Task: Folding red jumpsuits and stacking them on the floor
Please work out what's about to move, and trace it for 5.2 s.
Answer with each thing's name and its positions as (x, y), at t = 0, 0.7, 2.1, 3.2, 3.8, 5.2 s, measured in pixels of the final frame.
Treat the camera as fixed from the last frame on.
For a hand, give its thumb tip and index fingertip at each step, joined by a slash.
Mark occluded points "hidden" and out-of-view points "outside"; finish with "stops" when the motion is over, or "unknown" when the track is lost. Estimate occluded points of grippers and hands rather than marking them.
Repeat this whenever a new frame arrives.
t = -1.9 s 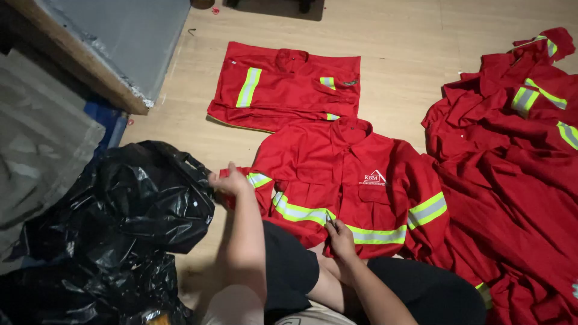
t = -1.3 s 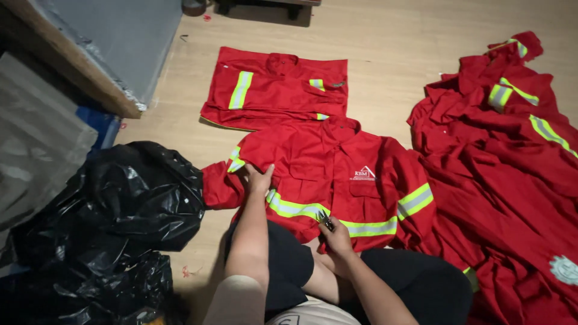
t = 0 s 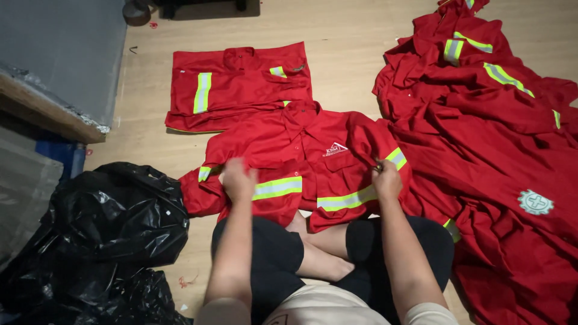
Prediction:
red work shirt with reflective stripes and KBM logo: (300, 164) (303, 164) (300, 172) (310, 193) stops
black thread snips: (378, 167) (323, 201) hidden (344, 130) stops
left hand: (252, 169)/(241, 159) (301, 207)/(300, 204) (308, 214)/(310, 215) (333, 257)/(333, 260) (310, 199)/(310, 184) (308, 216)/(307, 214)
right hand: (374, 169)/(378, 162) (321, 206)/(325, 204) (337, 196)/(341, 184) (334, 154)/(342, 142) (313, 191)/(320, 180) (309, 202)/(316, 197)

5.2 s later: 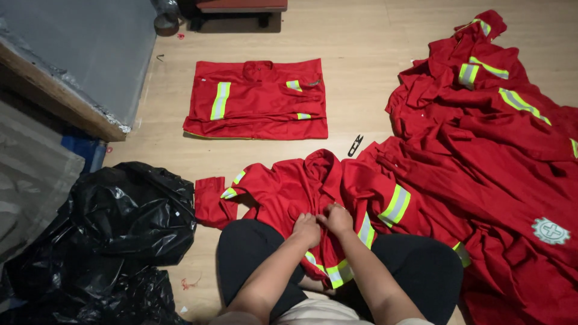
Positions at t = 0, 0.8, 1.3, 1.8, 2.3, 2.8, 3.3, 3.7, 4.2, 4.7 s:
left hand: (316, 230)/(315, 228) (322, 206)/(321, 207) (325, 208)/(325, 205) (327, 212)/(327, 208) (327, 210)/(323, 208) (323, 208)/(320, 205) (328, 210)/(319, 200) (324, 210)/(319, 202) (297, 181)/(298, 177) (286, 169)/(283, 152)
right hand: (318, 216)/(325, 211) (329, 206)/(330, 209) (328, 211)/(328, 208) (331, 216)/(330, 215) (326, 213)/(326, 213) (324, 214)/(325, 217) (332, 209)/(328, 212) (326, 212)/(325, 217) (360, 178)/(359, 177) (363, 181)/(365, 174)

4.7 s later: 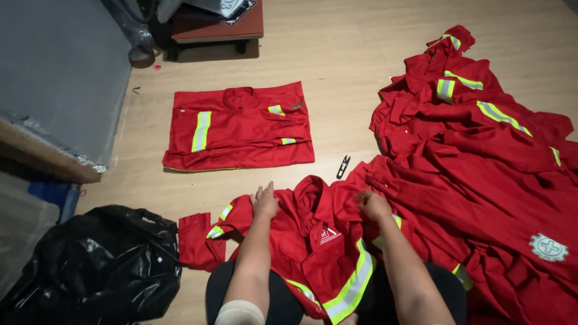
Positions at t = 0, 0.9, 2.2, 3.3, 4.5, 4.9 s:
red work shirt with reflective stripes and KBM logo: (312, 239) (308, 232) (299, 235) (309, 207) (295, 195) (310, 226)
left hand: (277, 199)/(272, 182) (224, 210)/(223, 204) (205, 192)/(206, 185) (226, 152)/(228, 151) (248, 211)/(236, 211) (257, 273)/(243, 262)
right hand: (357, 206)/(358, 197) (380, 217)/(375, 218) (376, 194)/(377, 184) (389, 147)/(390, 135) (362, 200)/(362, 188) (396, 243)/(400, 236)

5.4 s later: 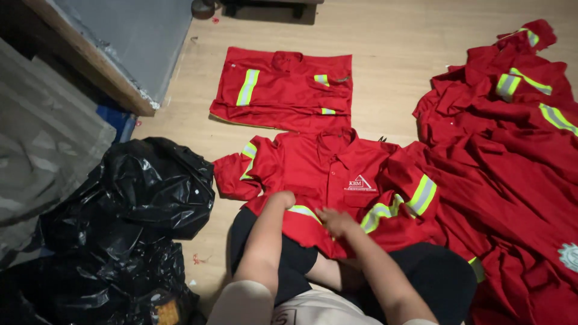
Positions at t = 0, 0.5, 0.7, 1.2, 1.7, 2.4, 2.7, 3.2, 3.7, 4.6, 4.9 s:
left hand: (294, 200)/(293, 200) (282, 180)/(280, 180) (279, 176)/(280, 179) (266, 166)/(270, 166) (277, 173)/(281, 173) (270, 173)/(271, 174) (282, 173)/(279, 176) (325, 222)/(322, 210) (328, 225)/(325, 223) (329, 234)/(325, 231) (329, 197)/(328, 198)
right hand: (324, 226)/(316, 208) (321, 225)/(315, 209) (322, 224)/(315, 208) (321, 225)/(313, 207) (324, 228)/(315, 208) (322, 227)/(314, 207) (323, 228)/(315, 208) (325, 207)/(326, 205) (332, 207)/(332, 208) stops

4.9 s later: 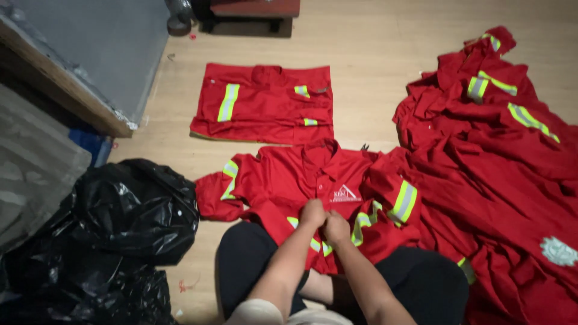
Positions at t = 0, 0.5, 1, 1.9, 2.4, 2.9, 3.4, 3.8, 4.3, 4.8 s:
right hand: (325, 221)/(323, 217) (324, 214)/(322, 213) (324, 215)/(322, 217) (327, 207)/(326, 204) (330, 210)/(328, 208) (327, 210)/(327, 211) stops

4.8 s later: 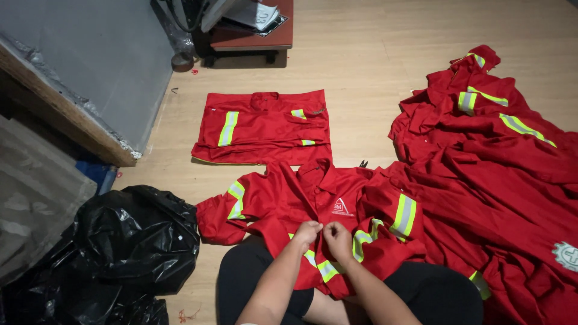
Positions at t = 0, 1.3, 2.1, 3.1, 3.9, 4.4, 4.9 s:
left hand: (328, 223)/(325, 222) (325, 221)/(324, 225) (329, 242)/(323, 241) (323, 265)/(323, 260) (324, 252)/(322, 253) (327, 246)/(327, 244) (323, 251)/(325, 247)
right hand: (324, 228)/(324, 228) (326, 224)/(328, 224) (325, 230)/(330, 227) (348, 252)/(345, 246) (345, 253)/(340, 249) (334, 249)/(335, 249) (326, 254)/(327, 252)

